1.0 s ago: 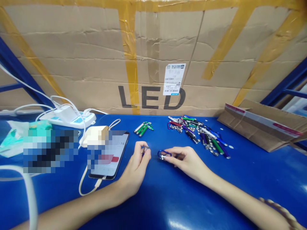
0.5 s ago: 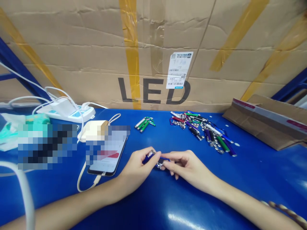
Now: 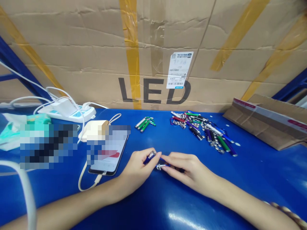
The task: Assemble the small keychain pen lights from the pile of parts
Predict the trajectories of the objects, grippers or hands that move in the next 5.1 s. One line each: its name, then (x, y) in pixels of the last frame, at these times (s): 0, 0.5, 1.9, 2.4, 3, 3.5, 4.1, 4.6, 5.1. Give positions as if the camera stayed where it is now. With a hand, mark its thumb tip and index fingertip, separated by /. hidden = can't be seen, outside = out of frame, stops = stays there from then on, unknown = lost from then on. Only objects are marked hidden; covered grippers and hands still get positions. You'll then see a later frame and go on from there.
blue pen light barrel: (150, 157) (153, 164) (152, 165) (150, 161) (148, 159) (147, 158) (147, 158) (148, 160) (150, 164)
blue carabiner clip: (163, 165) (166, 172) (166, 168) (165, 165) (165, 159) (164, 154) (165, 152) (163, 156) (166, 159)
silver end cap with ring: (159, 167) (162, 170) hidden hidden (162, 163) (164, 159) (161, 152) (161, 155) (162, 158)
left hand: (159, 153)/(150, 164) (163, 159)/(153, 172) (161, 161)/(150, 172) (161, 156)/(151, 169) (160, 153)/(152, 166) (168, 164)/(166, 159) (160, 152)/(162, 152) (161, 156)/(165, 157) (163, 159)/(165, 162)
right hand: (165, 169)/(157, 164) (162, 173)/(165, 182) (162, 169)/(166, 177) (164, 168)/(167, 176) (166, 163)/(162, 167) (167, 157)/(157, 153) (170, 155)/(160, 145) (167, 165)/(156, 152) (167, 164)/(160, 160)

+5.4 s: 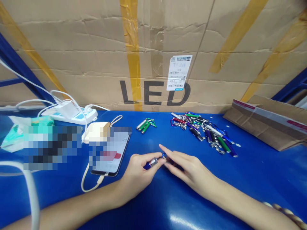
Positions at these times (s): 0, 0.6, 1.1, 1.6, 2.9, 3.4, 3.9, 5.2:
blue pen light barrel: (151, 164) (151, 163) (152, 164) (152, 166) (154, 167) (154, 167) (152, 167) (161, 177)
blue carabiner clip: (165, 158) (165, 163) (165, 164) (166, 159) (166, 159) (171, 144) (175, 139) (175, 139)
silver end cap with ring: hidden hidden hidden hidden (165, 162) (167, 166) (162, 163) (169, 177)
left hand: (164, 159)/(167, 159) (162, 157)/(164, 166) (162, 159)/(165, 165) (163, 161)/(164, 167) (168, 164)/(172, 169) (169, 170)/(169, 167) (164, 165)/(165, 167) (171, 179)/(173, 164)
right hand: (168, 165)/(157, 146) (168, 167)/(154, 151) (168, 169)/(157, 160) (170, 167)/(164, 158) (173, 164)/(164, 155) (174, 147)/(168, 146) (165, 167)/(163, 165) (172, 173)/(170, 183)

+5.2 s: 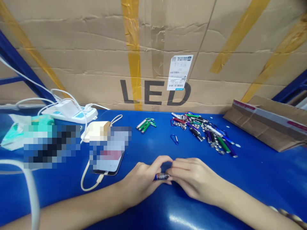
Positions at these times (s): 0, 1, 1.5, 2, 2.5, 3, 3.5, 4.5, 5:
blue pen light barrel: (161, 176) (165, 175) (161, 167) (155, 151) (162, 161) (163, 167) (166, 173) (168, 175) (167, 171)
silver end cap with ring: (168, 176) (169, 174) (159, 184) (157, 187) (171, 159) (170, 165) (172, 173) (172, 174) (171, 169)
left hand: (170, 178)/(173, 163) (159, 169)/(168, 166) (161, 167)/(167, 162) (156, 151)/(160, 152) (162, 161)/(168, 164) (166, 169)/(170, 167) (166, 176)/(163, 178) (165, 176)/(165, 177) (166, 172)/(170, 168)
right hand: (172, 173)/(170, 183) (166, 178)/(174, 191) (167, 170)/(169, 179) (163, 188)/(156, 187) (174, 158)/(174, 161) (173, 164)/(172, 167) (173, 170)/(178, 184) (167, 179)/(177, 191) (172, 166)/(178, 182)

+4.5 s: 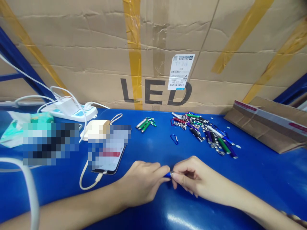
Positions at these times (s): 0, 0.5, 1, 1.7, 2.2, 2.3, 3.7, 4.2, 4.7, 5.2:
blue pen light barrel: (167, 175) (167, 171) (166, 171) (165, 169) (164, 167) (163, 166) (155, 164) (153, 160) (147, 156) (153, 163)
blue carabiner clip: (175, 139) (175, 139) (175, 139) (175, 139) (175, 139) (175, 139) (173, 144) (170, 145) (165, 164) (167, 184)
silver end cap with ring: (171, 174) (171, 169) (170, 169) (169, 167) (168, 165) (168, 164) (157, 156) (156, 152) (148, 146) (155, 156)
left hand: (164, 176)/(164, 177) (166, 172)/(169, 168) (165, 173)/(167, 172) (151, 178)/(162, 181) (164, 170)/(162, 175) (163, 167)/(163, 170) (160, 166)/(158, 166) (158, 166)/(155, 162) (159, 154)/(151, 158) (161, 161)/(156, 166)
right hand: (166, 179)/(176, 191) (172, 166)/(177, 183) (171, 168)/(174, 178) (166, 178)/(175, 193) (166, 162)/(173, 185) (168, 154)/(172, 178) (178, 146)/(179, 146) (174, 148)/(177, 148) (166, 160)/(172, 173) (164, 173)/(170, 185)

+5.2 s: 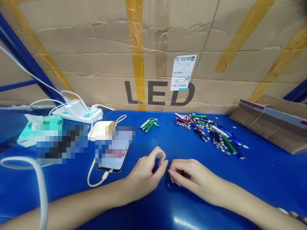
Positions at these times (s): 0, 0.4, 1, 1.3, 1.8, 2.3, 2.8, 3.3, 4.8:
blue pen light barrel: (157, 162) (152, 155) (155, 159) (158, 161) (154, 160) (157, 162) (154, 160) (154, 156) (158, 152)
blue carabiner clip: (172, 182) (179, 197) (172, 165) (169, 170) (167, 167) (166, 170) (165, 164) (165, 160) (175, 142)
silver end cap with ring: (159, 155) (153, 147) (156, 150) (160, 153) (156, 152) (160, 155) (156, 150) (156, 148) (160, 149)
left hand: (165, 160)/(160, 165) (160, 152)/(155, 156) (166, 160)/(160, 160) (167, 162)/(162, 164) (163, 157)/(157, 162) (163, 159)/(160, 165) (162, 154)/(159, 161) (165, 151)/(161, 154) (160, 152)/(162, 152)
right hand: (168, 171)/(174, 183) (179, 211)/(169, 186) (171, 164)/(167, 167) (166, 167)/(163, 168) (168, 173)/(165, 173) (165, 174)/(164, 173) (164, 167)/(160, 164) (165, 161)/(163, 164) (179, 142)/(167, 139)

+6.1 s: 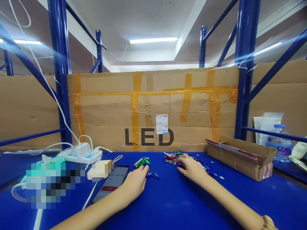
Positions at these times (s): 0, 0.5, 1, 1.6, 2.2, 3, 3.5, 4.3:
blue pen light barrel: (147, 175) (145, 170) (144, 166) stops
blue carabiner clip: (155, 176) (153, 162) stops
silver end cap with ring: (150, 174) (149, 168) (148, 163) stops
black pen light barrel: hidden (184, 167) (161, 179) (148, 175) (150, 182) (152, 183) (152, 182) (153, 185)
small silver part: hidden hidden hidden hidden hidden hidden (186, 170) (165, 180)
left hand: (143, 177)/(149, 173) (152, 166)/(149, 161) (163, 180)/(165, 183) (153, 175)/(153, 181) (155, 184)/(158, 186) (157, 184)/(157, 189) (157, 183)/(158, 188) (156, 186)/(160, 190)
right hand: (180, 167)/(176, 163) (186, 170)/(184, 170) (159, 183)/(158, 178) (185, 167)/(186, 165) (189, 172)/(189, 171) (187, 173)/(188, 173) (186, 173)/(186, 173) (165, 181)/(163, 179)

